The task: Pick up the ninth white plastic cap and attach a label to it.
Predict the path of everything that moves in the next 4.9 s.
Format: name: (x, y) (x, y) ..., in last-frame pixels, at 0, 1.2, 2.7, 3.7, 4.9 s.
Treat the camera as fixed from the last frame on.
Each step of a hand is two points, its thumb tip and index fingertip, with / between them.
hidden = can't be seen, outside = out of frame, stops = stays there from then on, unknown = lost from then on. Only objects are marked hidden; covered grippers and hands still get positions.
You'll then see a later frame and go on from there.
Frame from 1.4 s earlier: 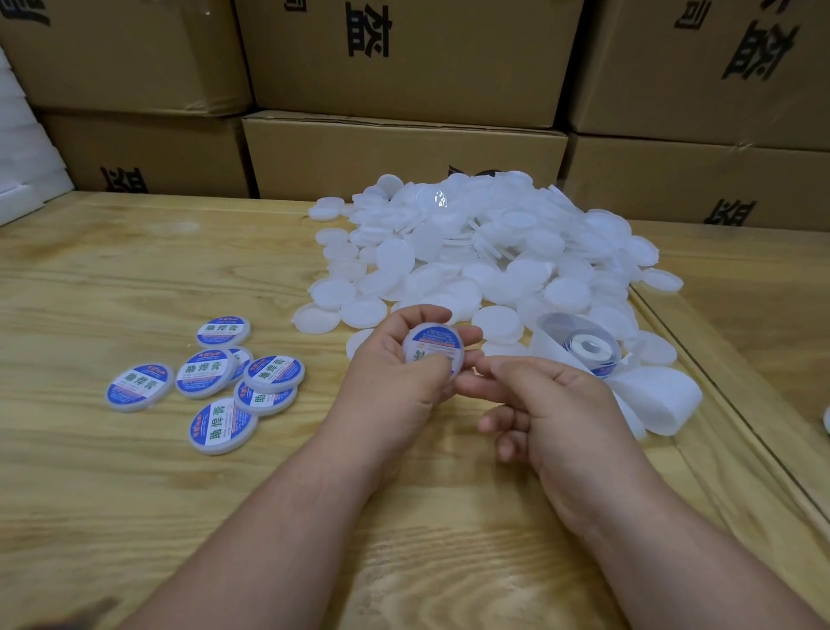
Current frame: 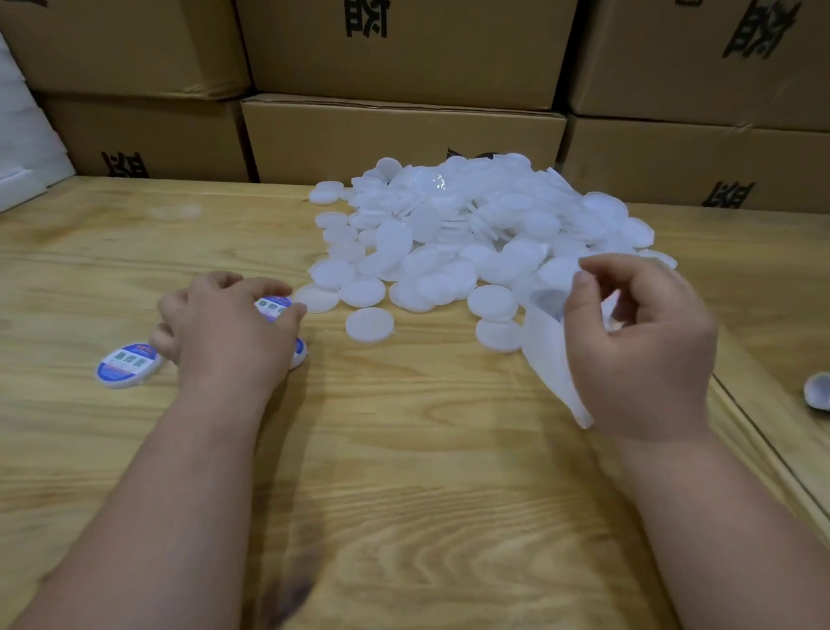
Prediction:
white plastic cap: (499, 334) (478, 376) (472, 381) stops
label roll with backing strip: (560, 316) (581, 340) (575, 331) (575, 344) hidden
round blue and white label: hidden hidden (530, 356) (487, 335) (470, 303)
left hand: (298, 302)/(290, 297) (498, 371)/(490, 355) (531, 372)/(527, 356) (456, 334)/(462, 318) (420, 324)/(436, 302)
right hand: (585, 278)/(582, 268) (723, 388)/(709, 352) (545, 378)/(522, 377) (661, 298)/(652, 275) (496, 329)/(495, 326)

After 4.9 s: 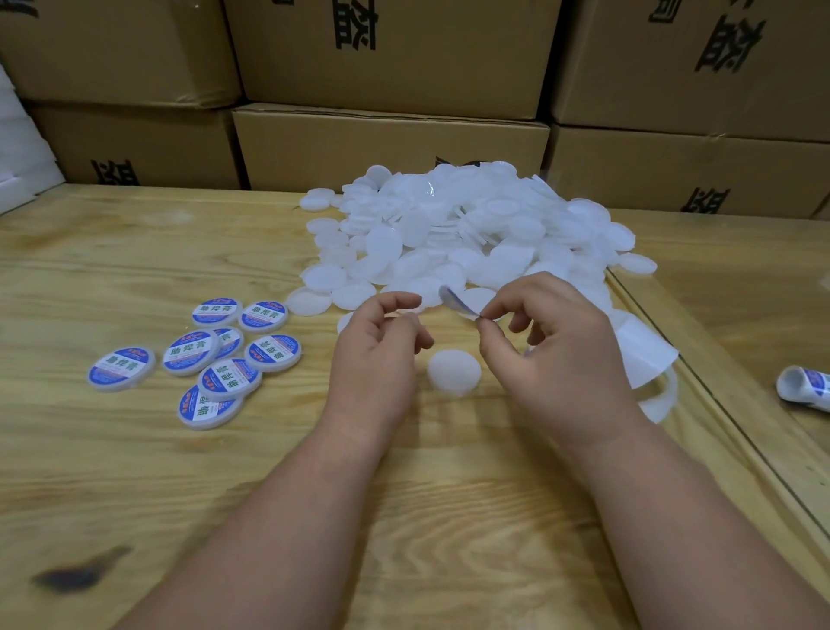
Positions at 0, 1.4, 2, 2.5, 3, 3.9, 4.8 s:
white plastic cap: (454, 372) (433, 320) (439, 323) (440, 323) (439, 323) (443, 348) hidden
round blue and white label: (458, 303) (447, 318) (443, 323) (443, 323) (442, 323) (443, 348) hidden
left hand: (410, 324)/(425, 303) (405, 320)/(432, 287) (437, 312)/(448, 286) (435, 319)/(449, 288) (433, 340)/(450, 288) (446, 313)/(453, 307) (291, 297)/(302, 294)
right hand: (482, 328)/(481, 324) (472, 329)/(468, 336) (468, 335)/(455, 340) (469, 332)/(458, 340) (466, 330)/(458, 341) (450, 327)/(458, 336) (467, 336)/(454, 347)

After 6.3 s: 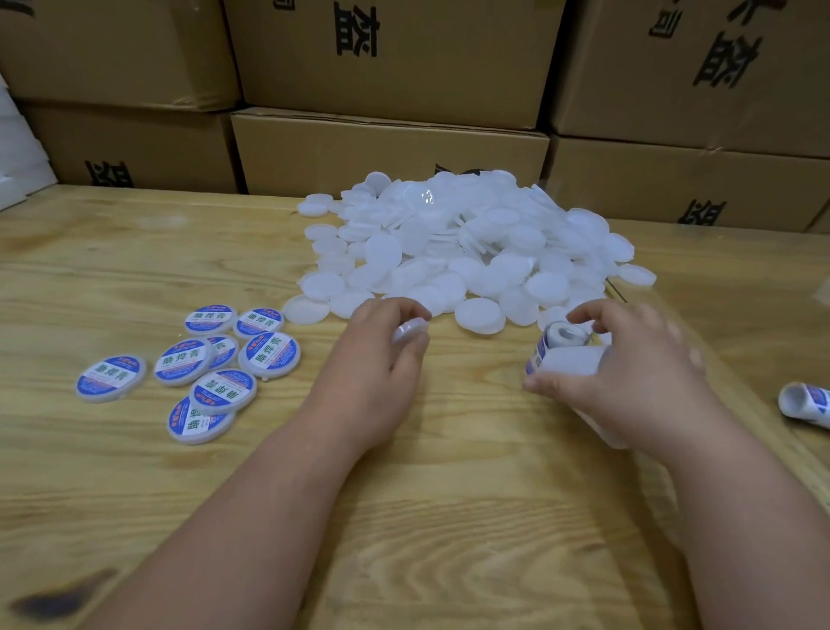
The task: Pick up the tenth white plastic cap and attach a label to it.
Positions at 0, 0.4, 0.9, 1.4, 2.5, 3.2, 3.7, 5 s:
white plastic cap: (410, 331) (444, 362) (429, 354) (418, 343) (433, 355) (379, 330) (395, 339) (434, 346)
label roll with backing strip: (564, 344) (555, 343) (544, 337) (534, 329) (534, 327) (542, 342) (529, 348) (529, 348)
round blue and white label: hidden hidden hidden (495, 331) (490, 327) (444, 316) (463, 335) (444, 350)
left hand: (421, 328)/(431, 316) (484, 365)/(480, 360) (482, 352)/(459, 346) (475, 335)/(445, 331) (492, 356)/(486, 345) (414, 314)/(431, 300) (431, 328)/(452, 319) (431, 350)/(457, 308)
right hand: (519, 378)/(562, 324) (572, 336)/(572, 334) (542, 353)/(536, 344) (521, 368)/(505, 354) (483, 368)/(471, 355) (514, 342)/(525, 304) (493, 343)/(491, 338) (465, 352)/(491, 340)

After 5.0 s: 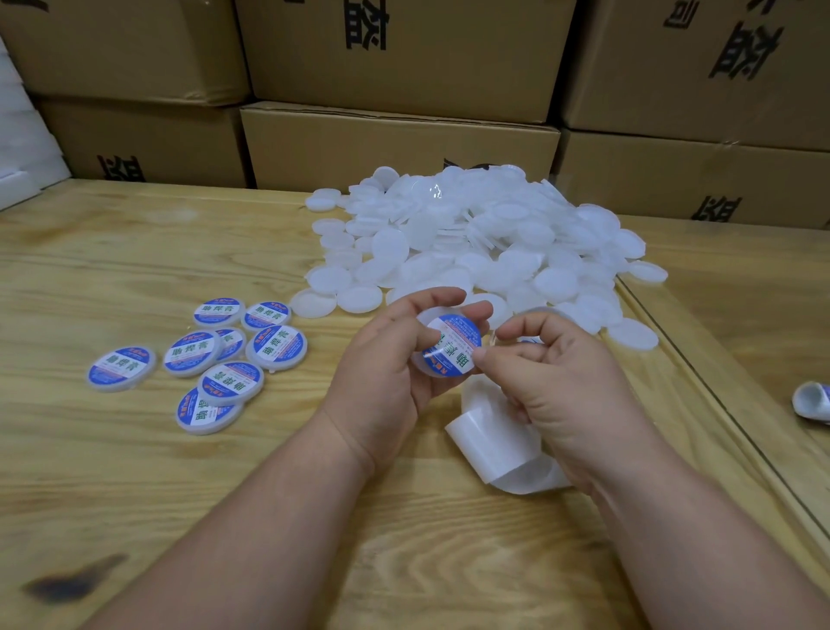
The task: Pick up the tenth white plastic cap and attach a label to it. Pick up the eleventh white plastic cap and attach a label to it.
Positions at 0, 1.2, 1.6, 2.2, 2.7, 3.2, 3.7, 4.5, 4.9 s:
white plastic cap: (441, 340) (441, 342) (428, 335) (342, 313) (259, 323) (258, 355) stops
white plastic cap: (359, 297) (359, 297) (359, 297) (359, 297) (359, 297) (359, 297) (385, 329) (384, 315) (431, 352)
label roll with backing strip: (529, 340) (529, 340) (529, 340) (529, 340) (529, 340) (535, 329) (536, 330) (538, 335) (530, 323)
round blue and white label: (450, 344) (445, 343) (428, 334) (345, 313) (259, 321) (258, 354) stops
left hand: (437, 344)/(464, 302) (440, 360)/(466, 305) (451, 354)/(444, 304) (333, 261)/(365, 277) (297, 300)/(287, 312) (410, 340)/(407, 302) (404, 340)/(397, 298) (411, 312)/(413, 314) (478, 349)/(477, 306)
right hand: (472, 347)/(498, 334) (471, 341)/(493, 339) (506, 324)/(505, 335) (615, 291)/(611, 301) (634, 292)/(631, 302) (486, 339)/(492, 360) (472, 357)/(488, 355) (499, 379)/(493, 387) (509, 376)/(486, 357)

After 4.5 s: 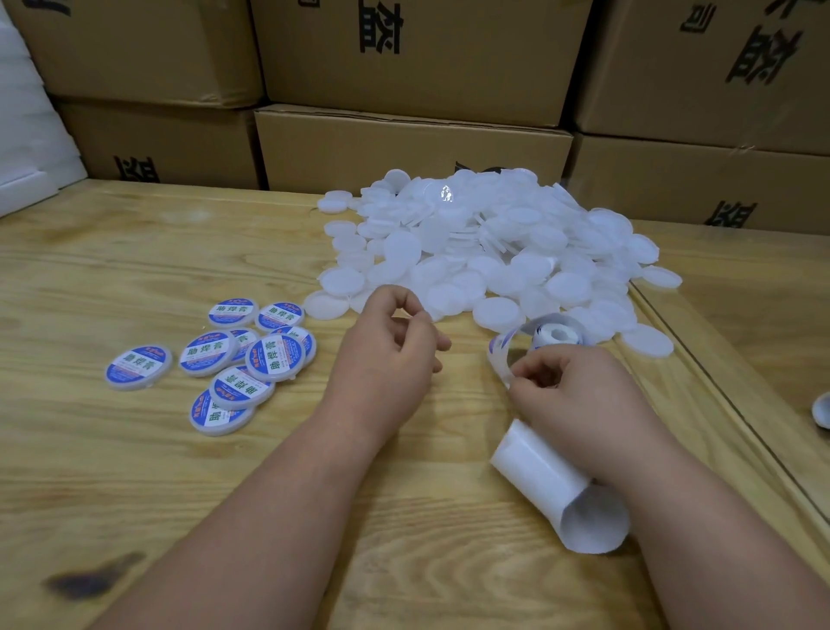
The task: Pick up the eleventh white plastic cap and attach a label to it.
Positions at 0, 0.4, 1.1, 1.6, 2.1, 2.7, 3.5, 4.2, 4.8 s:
white plastic cap: (402, 318) (449, 356) (449, 360) (444, 358) (395, 323) (439, 346) (445, 338) (464, 351) (467, 352)
round blue and white label: hidden hidden hidden (495, 350) (446, 310) (488, 354) (511, 304) (472, 349) (470, 352)
left hand: (426, 316)/(429, 318) (494, 354)/(493, 311) (501, 357)/(500, 348) (488, 347)/(490, 354) (419, 301)/(435, 314) (463, 337)/(477, 348) (425, 299)/(458, 298) (468, 334)/(492, 312) (468, 338)/(492, 314)
right hand: (513, 384)/(507, 392) (524, 381)/(502, 362) (496, 361)/(490, 359) (516, 383)/(486, 364) (532, 363)/(529, 364) (516, 348)/(498, 333) (521, 325)/(535, 313) (492, 357)/(510, 333) (489, 358)/(510, 336)

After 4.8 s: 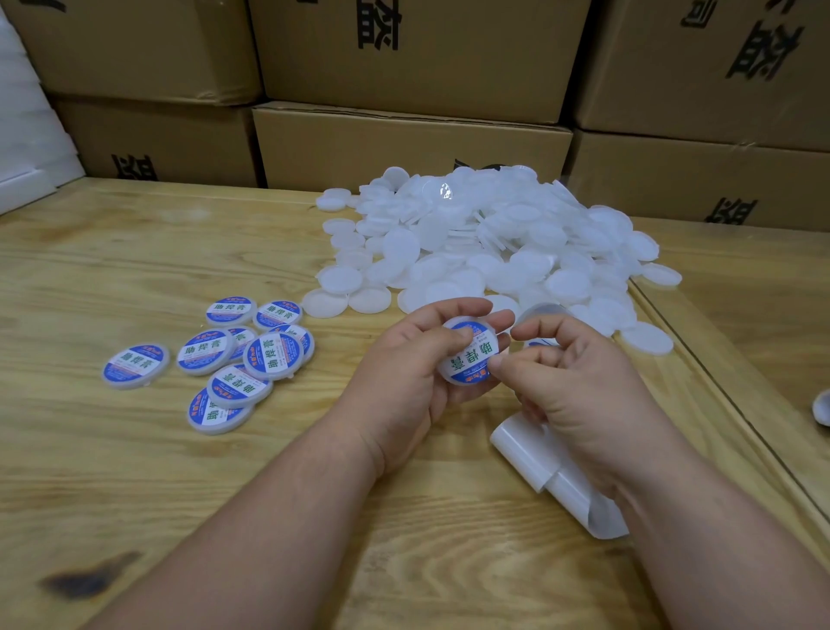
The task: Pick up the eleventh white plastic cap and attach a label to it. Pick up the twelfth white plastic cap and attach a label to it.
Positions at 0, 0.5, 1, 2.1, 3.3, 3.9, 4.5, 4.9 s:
white plastic cap: (466, 351) (455, 343) (434, 333) hidden (181, 371) stops
white plastic cap: (324, 303) (324, 303) (324, 303) (324, 303) (372, 333) (405, 322) (438, 338) (443, 343)
label roll with backing strip: (543, 340) (543, 340) (543, 340) (543, 340) (528, 348) (546, 339) (555, 331) (550, 329)
round blue and white label: (468, 351) (458, 343) (434, 332) hidden (181, 370) stops
left hand: (467, 336)/(490, 312) (461, 364)/(473, 310) (466, 352)/(449, 302) (284, 265)/(287, 283) (382, 337)/(386, 297) (418, 321)/(428, 288) (479, 340)/(469, 329) (493, 349)/(478, 336)
right hand: (488, 356)/(509, 335) (508, 335)/(497, 341) (570, 314)/(552, 320) (604, 304)/(583, 302) (542, 331)/(526, 339) (502, 348)/(516, 330) (499, 370)/(512, 386) (503, 339)/(502, 345)

